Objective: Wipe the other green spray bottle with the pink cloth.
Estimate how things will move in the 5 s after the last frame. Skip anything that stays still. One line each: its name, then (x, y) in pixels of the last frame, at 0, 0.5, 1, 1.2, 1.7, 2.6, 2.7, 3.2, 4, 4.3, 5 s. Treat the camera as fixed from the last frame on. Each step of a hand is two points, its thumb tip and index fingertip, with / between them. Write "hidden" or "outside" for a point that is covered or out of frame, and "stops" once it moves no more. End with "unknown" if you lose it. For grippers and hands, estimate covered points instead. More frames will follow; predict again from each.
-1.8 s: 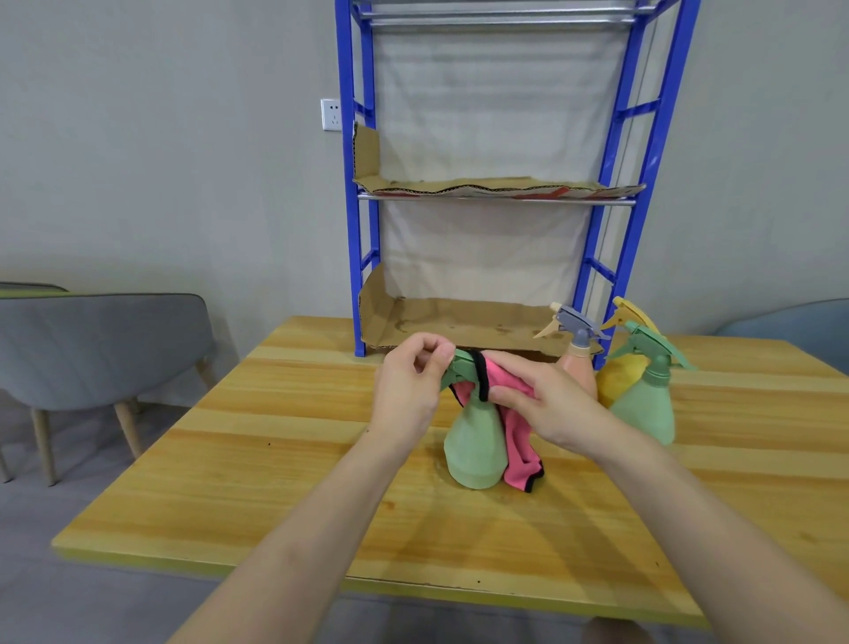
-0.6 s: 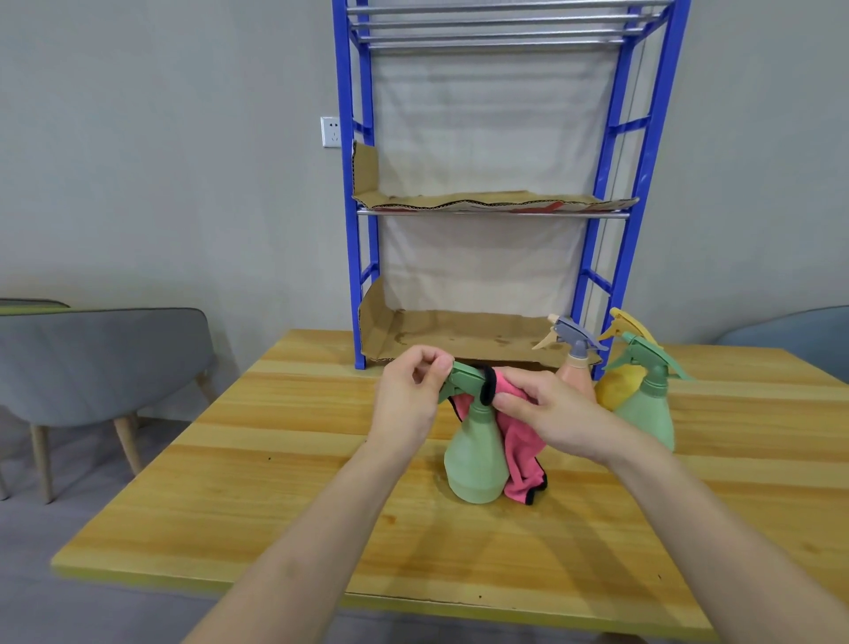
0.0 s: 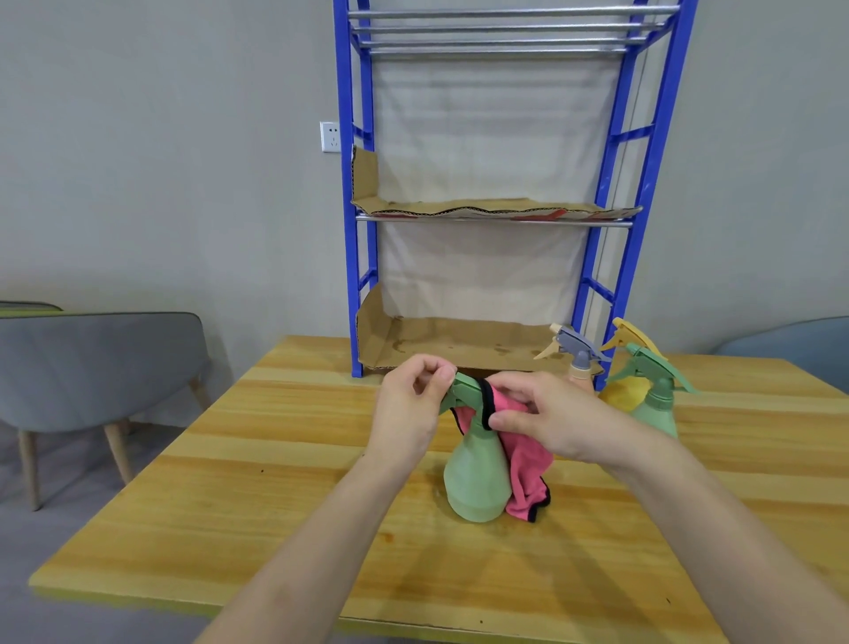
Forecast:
pink cloth with black trim: (523, 457) (520, 468) (527, 458) (525, 460) (518, 461) (486, 408) (477, 409) (484, 416) (482, 430) (483, 439) (497, 459)
left hand: (446, 367)/(454, 373) (445, 368)/(456, 373) (471, 367)/(449, 359) (482, 379)/(468, 370) (478, 404)/(489, 390) (460, 396)/(486, 390) (459, 395)/(486, 388) (467, 398)/(489, 387) stops
right hand: (488, 420)/(473, 400) (482, 402)/(486, 416) (515, 403)/(499, 387) (514, 407)/(510, 397) (511, 393)/(508, 378) (487, 409)/(484, 394) (478, 415)/(473, 403) (485, 416)/(485, 409) (491, 423)/(486, 433) (490, 421)/(480, 432) (500, 419)/(487, 436)

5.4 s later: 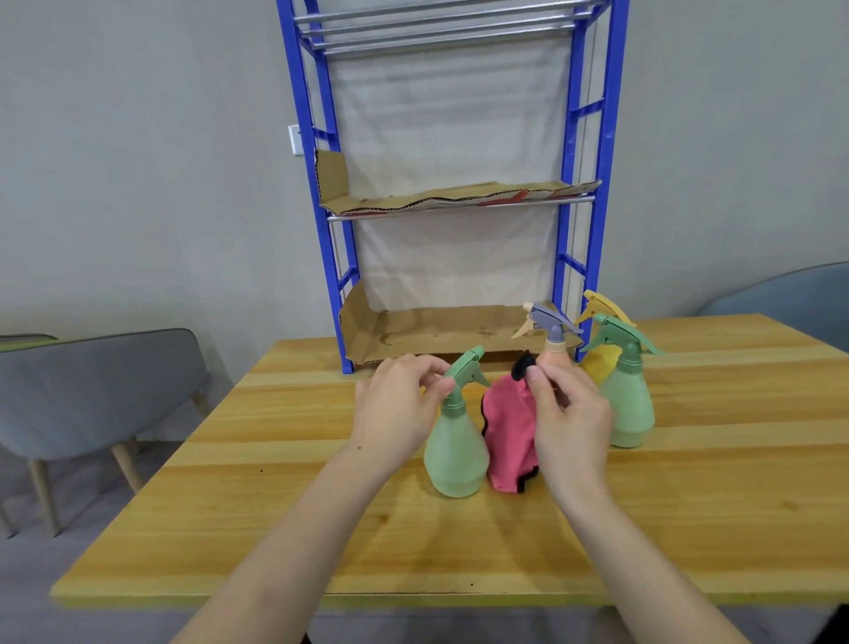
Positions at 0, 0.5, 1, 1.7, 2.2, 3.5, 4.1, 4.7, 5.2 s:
pink cloth with black trim: (509, 428) (489, 439) (487, 436) (483, 437) (492, 441) (468, 454) (464, 452) (463, 449) (462, 437)
left hand: (449, 373)/(454, 369) (431, 372)/(445, 369) (433, 369)/(449, 366) (430, 371)/(446, 364) (432, 371)/(445, 360) (440, 402)/(435, 402) (442, 400)/(434, 399) (440, 400)/(437, 397) (436, 410)/(433, 395)
right hand: (537, 371)/(530, 366) (482, 385)/(463, 383) (478, 388)/(472, 389) (467, 391)/(474, 387) (480, 387)/(474, 394) (467, 446)/(460, 407) (460, 449)/(461, 407) (464, 437)/(456, 408) (464, 419)/(450, 396)

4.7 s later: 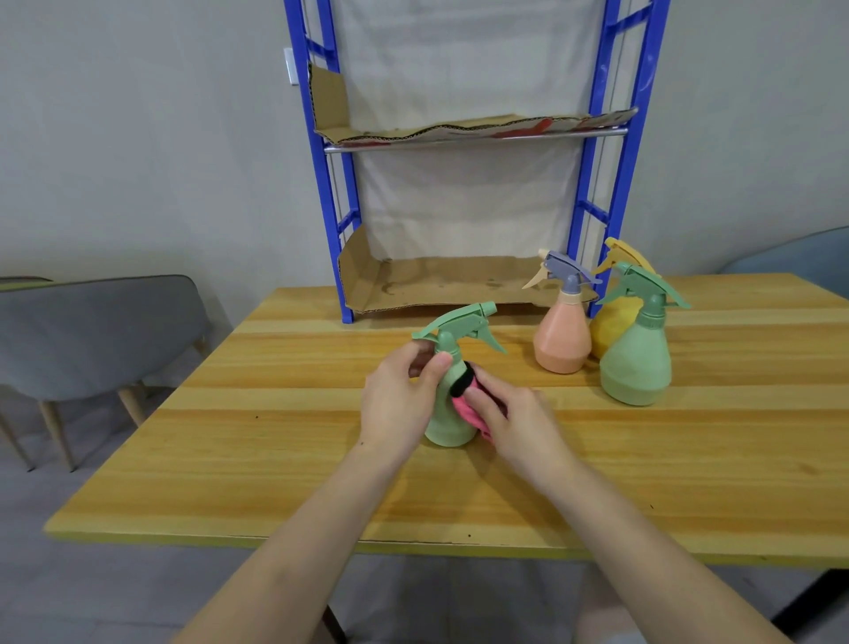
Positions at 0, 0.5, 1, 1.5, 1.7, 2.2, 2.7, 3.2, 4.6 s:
pink cloth with black trim: (467, 402) (466, 390) (466, 402) (484, 422) (475, 408) (471, 412) (481, 422) (479, 417) (471, 395)
left hand: (444, 350)/(440, 347) (439, 360)/(436, 345) (444, 369)/(441, 356) (450, 382)/(440, 361) (448, 380)/(443, 353) (440, 380)/(436, 356) stops
right hand: (468, 390)/(460, 360) (469, 371)/(455, 347) (467, 377)/(458, 388) (477, 392)/(465, 366) (465, 370)/(452, 343) (464, 389)/(457, 354) (473, 406)/(465, 369) (456, 424)/(471, 384) (453, 397)/(458, 341)

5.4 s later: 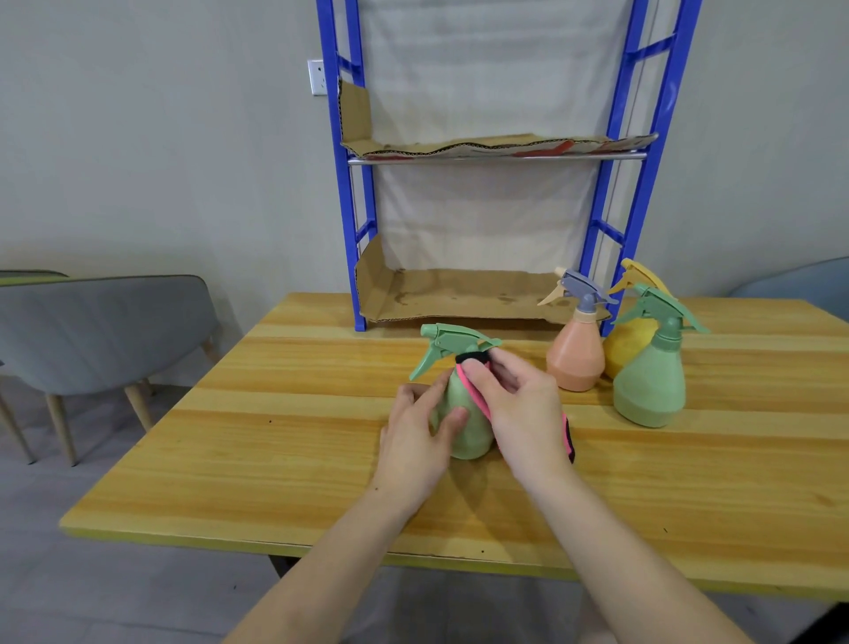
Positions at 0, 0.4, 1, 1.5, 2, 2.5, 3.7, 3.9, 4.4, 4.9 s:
green spray bottle: (463, 401) (464, 402) (464, 402) (467, 398) (465, 399) (459, 398) (472, 364) (474, 352) (479, 359) (476, 365)
pink cloth with black trim: (478, 390) (499, 425) (494, 418) (499, 429) (496, 426) (487, 421) (521, 439) (518, 393) (503, 452) (521, 406)
left hand: (461, 405)/(446, 365) (461, 406)/(447, 363) (459, 406)/(447, 363) (459, 407)/(448, 374) (459, 399)/(445, 372) (453, 390)/(450, 368) (441, 318)/(470, 323) (447, 299)/(473, 311) (441, 301)/(462, 311) (458, 320)/(468, 330)
right hand: (472, 364)/(465, 368) (487, 368)/(469, 362) (480, 347)/(466, 367) (483, 420)/(485, 374) (475, 435)/(478, 379) (465, 424)/(475, 368) (523, 386)/(492, 368) (507, 389)/(499, 356) (529, 376)/(499, 378) (508, 392)/(512, 363)

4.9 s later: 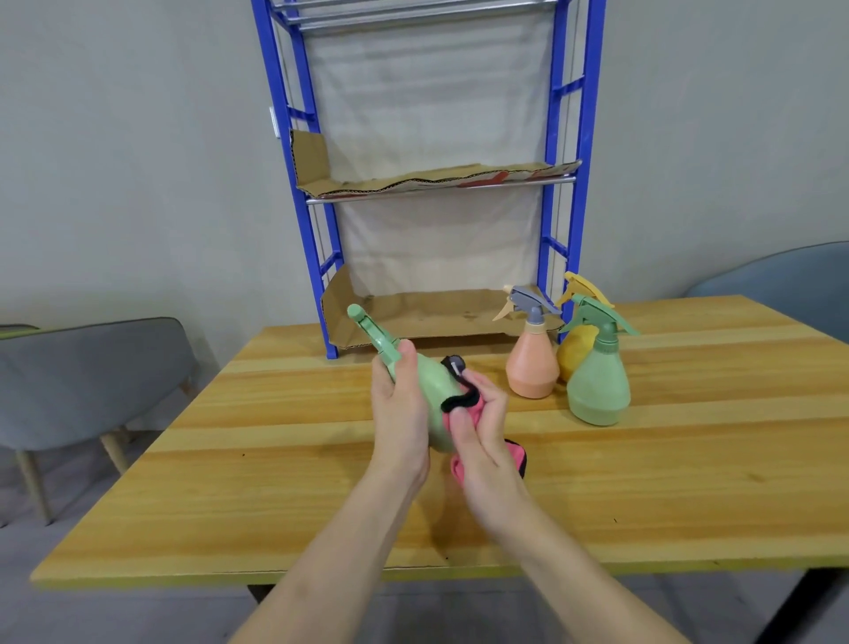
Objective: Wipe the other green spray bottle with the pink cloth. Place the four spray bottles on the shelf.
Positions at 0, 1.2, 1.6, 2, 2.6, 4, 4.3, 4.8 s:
green spray bottle: (428, 381) (429, 344) (445, 355) (438, 359) (447, 370) (534, 383) stops
pink cloth with black trim: (467, 416) (464, 391) (481, 385) (472, 433) (516, 420) (390, 388) (230, 424) (208, 473)
left hand: (407, 342)/(419, 350) (412, 319)/(417, 314) (431, 331)/(439, 315) (412, 334)/(398, 318) (440, 339)/(431, 329) (355, 335)/(363, 318) (161, 369)/(162, 344) (164, 431)/(162, 404)
right hand: (454, 403)/(456, 377) (452, 394)/(471, 338) (471, 370)/(471, 342) (493, 382)/(466, 384) (553, 363)/(547, 347) (389, 305)/(375, 299) (207, 331)/(191, 330) (216, 402)/(189, 397)

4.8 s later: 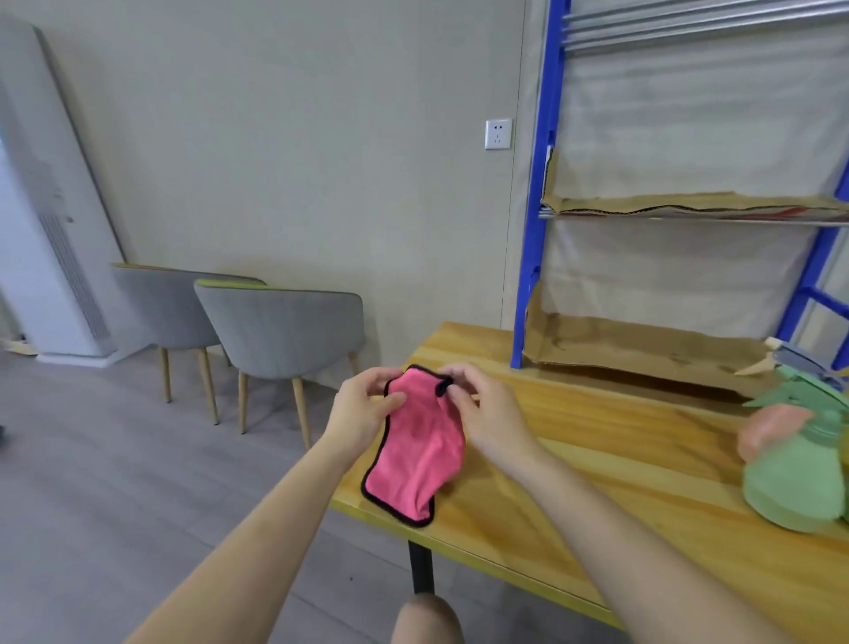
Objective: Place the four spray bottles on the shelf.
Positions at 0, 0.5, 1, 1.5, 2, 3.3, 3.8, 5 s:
green spray bottle: (800, 465) (800, 465) (800, 465) (800, 465) (808, 465) (607, 408) (581, 314) (571, 317)
pink cloth with black trim: (415, 445) (410, 473) (396, 473) (396, 473) (396, 473) (396, 473) hidden hidden
green spray bottle: outside outside outside outside outside (677, 427) (638, 328) (625, 323)
left hand: (402, 400)/(403, 377) (378, 468)/(400, 451) (527, 459)/(540, 444) (817, 467)/(790, 425) outside/(785, 422) (625, 395)/(601, 380) (597, 303)/(578, 300) (581, 332)/(555, 302)
right hand: (454, 388)/(435, 378) (432, 485)/(416, 470) (613, 496)/(603, 472) outside outside (664, 405)/(679, 408) (633, 304)/(644, 316) (613, 339)/(637, 317)

